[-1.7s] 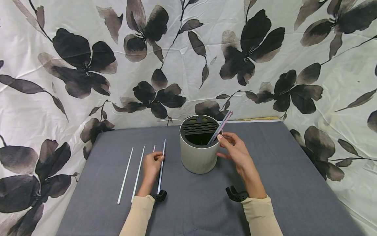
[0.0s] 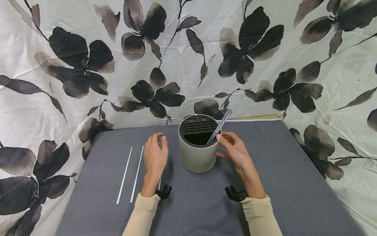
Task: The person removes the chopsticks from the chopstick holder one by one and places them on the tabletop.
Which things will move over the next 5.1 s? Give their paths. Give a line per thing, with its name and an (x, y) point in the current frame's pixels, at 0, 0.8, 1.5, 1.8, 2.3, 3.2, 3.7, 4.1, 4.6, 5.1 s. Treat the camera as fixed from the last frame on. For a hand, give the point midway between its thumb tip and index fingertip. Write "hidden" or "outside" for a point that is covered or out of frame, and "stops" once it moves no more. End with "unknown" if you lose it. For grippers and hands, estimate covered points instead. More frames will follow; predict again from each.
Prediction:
blue chopstick: (216, 130) (216, 130) (216, 130) (217, 126) (214, 126) (192, 115) (172, 105) (161, 119) (145, 139) (130, 157)
left hand: (168, 135) (202, 126) (220, 126) (221, 128) (219, 129) (199, 111) (181, 99) (170, 111) (156, 129) (138, 147)

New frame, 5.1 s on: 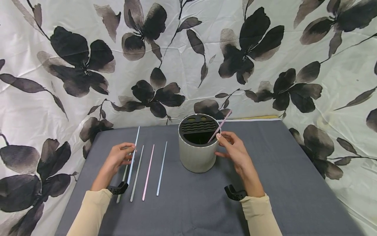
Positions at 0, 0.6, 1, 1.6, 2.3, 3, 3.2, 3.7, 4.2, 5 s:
blue chopstick: (134, 156) (132, 167) (133, 168) (132, 170) (128, 174) stops
left hand: (139, 146) (137, 159) (138, 160) (139, 161) (140, 153) (163, 131) (172, 127) (199, 122) (219, 123) (225, 131)

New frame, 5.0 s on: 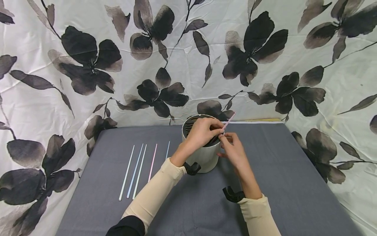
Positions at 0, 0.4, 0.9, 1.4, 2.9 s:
pink chopstick: (223, 129) (222, 125) (207, 114) (186, 105) (126, 147)
left hand: (229, 129) (228, 125) (215, 107) (191, 93) (134, 134)

